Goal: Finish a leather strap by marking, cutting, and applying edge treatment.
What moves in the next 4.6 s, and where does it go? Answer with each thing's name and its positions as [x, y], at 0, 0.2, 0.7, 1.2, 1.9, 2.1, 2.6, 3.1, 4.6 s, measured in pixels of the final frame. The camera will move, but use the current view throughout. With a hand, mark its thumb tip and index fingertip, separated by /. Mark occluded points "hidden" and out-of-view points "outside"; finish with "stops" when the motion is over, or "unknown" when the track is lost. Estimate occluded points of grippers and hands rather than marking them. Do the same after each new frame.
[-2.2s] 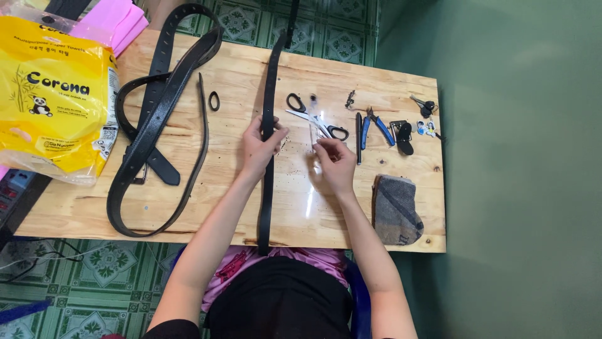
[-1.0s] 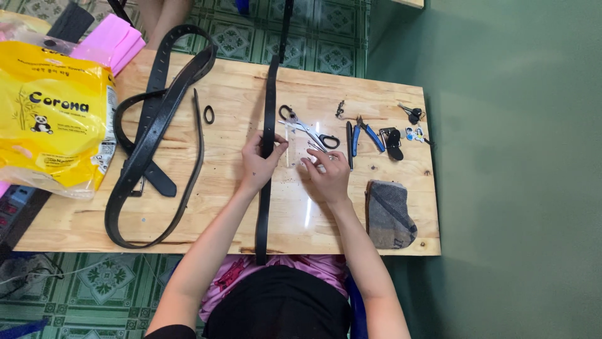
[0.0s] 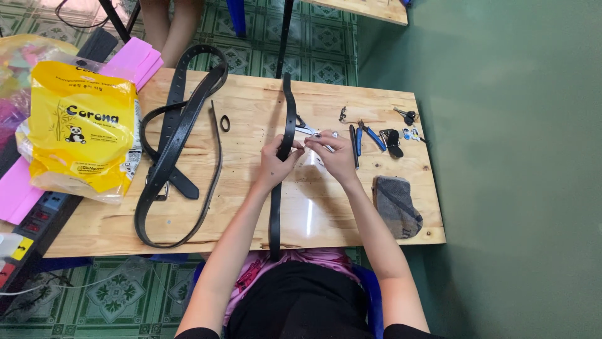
black leather strap without buckle: [281, 162] [274, 160] [279, 160] [264, 152] [268, 154] [267, 152] [267, 151] [260, 149] [273, 156]
clear plastic ruler: [312, 144] [304, 146] [304, 146] [274, 129] [278, 128] [280, 130] [281, 149] [281, 148] [305, 137]
left hand: [303, 149]/[298, 147] [285, 138]/[286, 139] [301, 148]/[291, 141] [274, 129]/[260, 130] [282, 130]/[270, 129] [280, 130]/[268, 128] [283, 131]/[270, 131] [273, 128]/[259, 131] [296, 143]/[281, 137]
right hand: [307, 144]/[309, 139] [298, 150]/[300, 147] [297, 158]/[297, 155] [298, 168]/[297, 164] [291, 131]/[286, 126] [285, 141]/[284, 135] [282, 148]/[282, 142] [295, 166]/[294, 164] [304, 149]/[305, 147]

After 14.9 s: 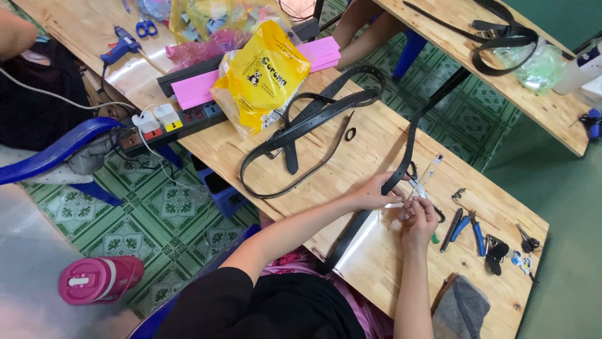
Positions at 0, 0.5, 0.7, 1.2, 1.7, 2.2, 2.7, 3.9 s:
clear plastic ruler: [420, 186] [418, 187] [418, 185] [419, 188] [424, 181] [397, 108] hidden [441, 207]
left hand: [403, 199]/[410, 179] [406, 201]/[411, 181] [407, 202]/[411, 181] [405, 202]/[410, 181] [402, 186]/[408, 181] [361, 131]/[373, 122] [69, 24]/[44, 15] [407, 203]/[404, 188]
right hand: [416, 202]/[416, 199] [411, 205]/[414, 200] [410, 206]/[413, 199] [414, 205]/[417, 199] [401, 202]/[419, 193] [356, 212]/[357, 203] [366, 204]/[362, 201] [437, 202]/[431, 201]

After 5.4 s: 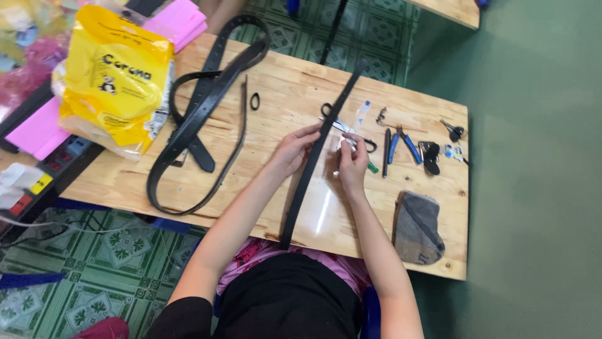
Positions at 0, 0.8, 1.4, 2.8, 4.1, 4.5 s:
clear plastic ruler: [352, 137] [328, 142] [328, 141] [334, 142] [326, 143] [337, 135]
right hand: [345, 142]/[344, 134] [327, 154]/[336, 138] [333, 149]/[332, 143] [339, 149]/[343, 134] [336, 148]/[340, 134] [342, 141]/[349, 128]

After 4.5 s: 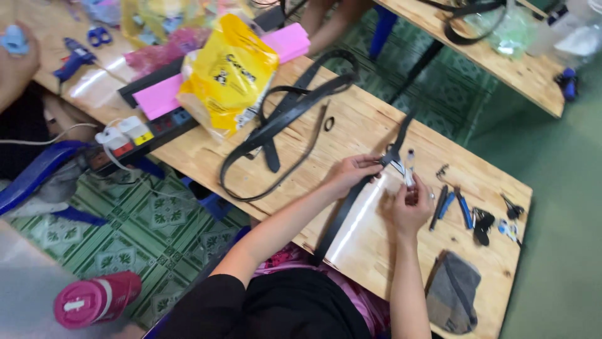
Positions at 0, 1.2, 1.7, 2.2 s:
clear plastic ruler: [409, 177] [398, 185] stops
left hand: [381, 168]/[380, 159] [335, 177]/[320, 199] [296, 189]/[296, 198] [313, 196]/[319, 182]
right hand: [404, 183]/[415, 174] [397, 201]/[402, 195] unknown

